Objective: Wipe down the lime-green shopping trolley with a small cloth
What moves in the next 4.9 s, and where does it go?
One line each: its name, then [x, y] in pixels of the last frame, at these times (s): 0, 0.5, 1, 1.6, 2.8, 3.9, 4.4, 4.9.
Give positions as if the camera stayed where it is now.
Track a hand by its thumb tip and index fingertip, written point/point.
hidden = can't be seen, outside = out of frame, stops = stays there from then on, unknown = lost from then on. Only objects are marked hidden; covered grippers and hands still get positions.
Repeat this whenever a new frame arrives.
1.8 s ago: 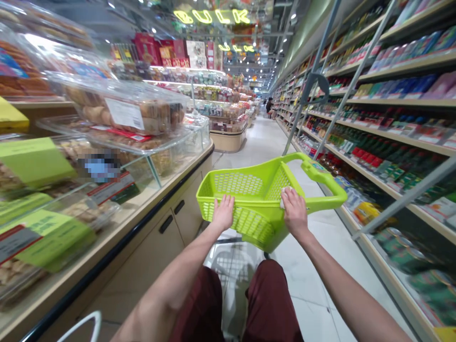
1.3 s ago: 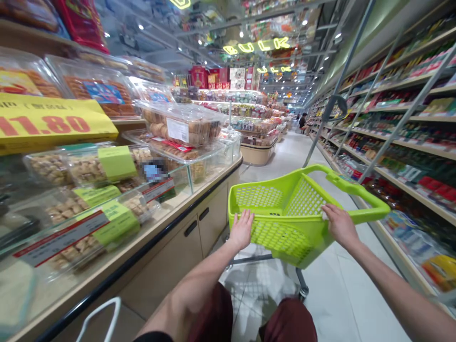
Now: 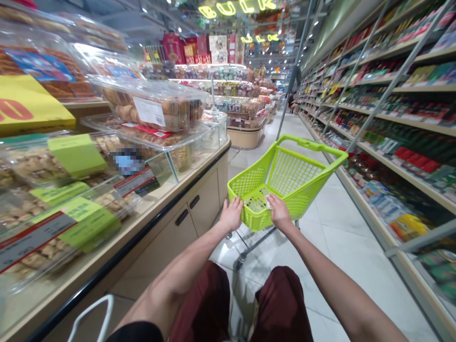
small white cloth: [269, 200] [283, 201] [284, 205] [263, 208] [251, 202] [255, 225] [265, 224] [276, 227]
left hand: [240, 219]/[244, 202] [255, 225]/[259, 207] [236, 216]/[241, 198] [243, 219]/[246, 201] [237, 224]/[238, 204] [245, 248]/[249, 226] [256, 248]/[260, 227] [265, 250]/[269, 228]
right hand: [274, 209]/[267, 199] [288, 210]/[279, 198] [289, 215]/[280, 203] [268, 219]/[263, 206] [255, 215]/[249, 201] [255, 236]/[250, 227] [266, 239]/[260, 229] [278, 242]/[272, 229]

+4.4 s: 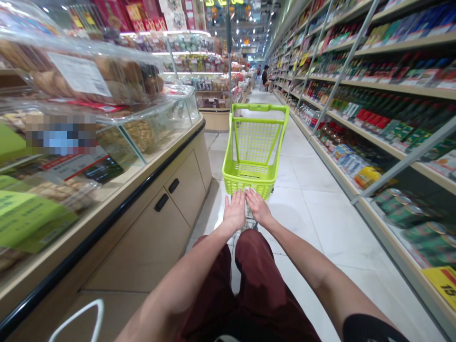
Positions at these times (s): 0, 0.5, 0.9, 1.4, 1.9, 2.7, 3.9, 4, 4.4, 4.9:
lime-green shopping trolley: [254, 157] [255, 157] [254, 158] [254, 156] [253, 156] [252, 154] [254, 165] [253, 168] [243, 169] [245, 171]
small white cloth: [247, 191] [258, 191] [268, 184] [275, 172] [273, 177] [249, 181] [267, 194] [267, 196] [253, 192] [255, 200]
left hand: [241, 214]/[243, 194] [249, 213]/[251, 193] [255, 212]/[258, 193] [240, 192]/[242, 175] [239, 197]/[241, 179] [240, 198]/[241, 180] [233, 214]/[238, 189] [232, 217]/[237, 191] [229, 219]/[231, 194] [230, 225]/[231, 198]
right hand: [250, 204]/[244, 196] [262, 204]/[255, 195] [272, 200]/[266, 189] [280, 190]/[272, 177] [273, 189]/[265, 178] [256, 190]/[247, 178] [274, 200]/[264, 187] [276, 202]/[264, 189] [260, 199]/[252, 187] [260, 208]/[251, 193]

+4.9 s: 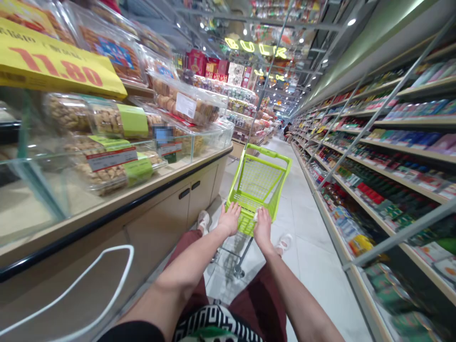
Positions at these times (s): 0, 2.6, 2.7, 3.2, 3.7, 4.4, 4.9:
small white cloth: [256, 216] [267, 216] [263, 217] [268, 217] [265, 218] [260, 220] [242, 210]
left hand: [233, 227]/[240, 208] [271, 221]/[272, 210] [249, 220]/[249, 207] [236, 227]/[240, 209] [236, 228]/[241, 211] [265, 222]/[262, 218] [239, 213]/[246, 209]
right hand: [259, 224]/[256, 210] [270, 225]/[267, 213] [266, 224]/[261, 212] [269, 229]/[264, 215] [266, 227]/[262, 213] [271, 225]/[276, 213] [261, 230]/[259, 215]

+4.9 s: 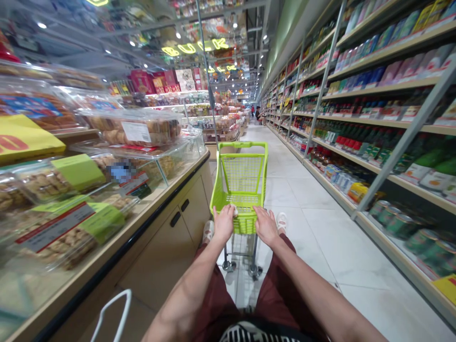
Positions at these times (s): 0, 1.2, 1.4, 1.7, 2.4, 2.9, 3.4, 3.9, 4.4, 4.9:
lime-green shopping trolley: [239, 189] [240, 189] [239, 189] [240, 189] [240, 189] [246, 193] [246, 193] [247, 194] [255, 195] [257, 191]
small white cloth: [234, 211] [239, 210] [248, 210] [230, 208] [237, 211] [242, 214] [246, 208] [245, 208] [271, 214] [291, 217]
left hand: [233, 215]/[238, 208] [234, 217]/[242, 208] [240, 219]/[249, 210] [226, 218]/[234, 207] [223, 213]/[229, 213] [237, 218]/[245, 213] [244, 217]/[251, 210] [247, 216]/[251, 208] [269, 223]/[273, 214] [282, 227]/[290, 220]
right hand: [260, 222]/[253, 208] [256, 223]/[251, 206] [259, 223]/[254, 206] [254, 224]/[249, 208] [256, 226]/[251, 211] [268, 216]/[269, 208] [262, 220]/[259, 214] [266, 220]/[261, 215] [285, 219]/[280, 214] [294, 223]/[292, 215]

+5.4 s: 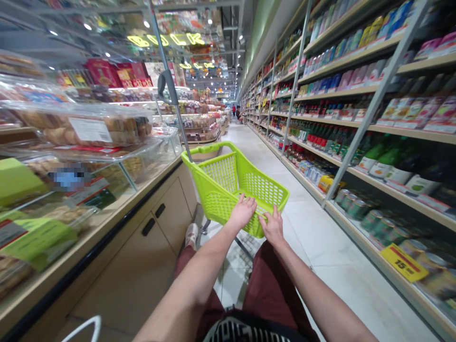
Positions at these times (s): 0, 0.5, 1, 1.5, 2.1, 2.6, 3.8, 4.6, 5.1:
small white cloth: [261, 207] [256, 202] [250, 197] [235, 193] [237, 193] [209, 184] [207, 182] [233, 193] [221, 187]
left hand: [253, 209]/[257, 204] [253, 209]/[259, 203] [245, 206]/[251, 198] [237, 203]/[242, 197] [233, 203]/[240, 194] [206, 192]/[213, 184] [202, 194]/[211, 183] [228, 204]/[236, 193] [215, 197]/[221, 186]
right hand: [260, 217]/[262, 215] [268, 215]/[269, 217] [255, 215]/[256, 202] [249, 212]/[250, 199] [242, 208]/[241, 195] stops

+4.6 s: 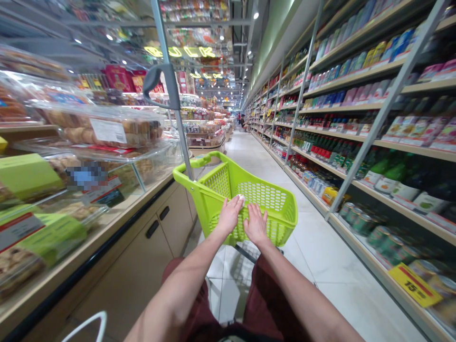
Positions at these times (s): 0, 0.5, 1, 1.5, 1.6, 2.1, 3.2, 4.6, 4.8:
lime-green shopping trolley: [237, 201] [237, 202] [236, 201] [236, 201] [236, 200] [238, 203] [246, 206] [241, 215] [242, 216]
small white cloth: [241, 199] [229, 194] [237, 204] [263, 212] [263, 212] [290, 217] [255, 202] [189, 128] [174, 103]
left hand: [236, 211]/[244, 200] [223, 203]/[229, 192] [235, 217]/[234, 197] [233, 221]/[232, 199] [235, 221]/[233, 199] [229, 214]/[231, 197] [225, 212]/[228, 195] [198, 201]/[195, 181] [194, 194]/[189, 174]
right hand: [248, 220]/[248, 205] [248, 219]/[247, 206] [235, 210]/[236, 200] [266, 217]/[260, 211] [265, 218]/[260, 210] [291, 227]/[284, 215] [260, 215]/[254, 202] [202, 146]/[187, 129] [187, 125]/[172, 115]

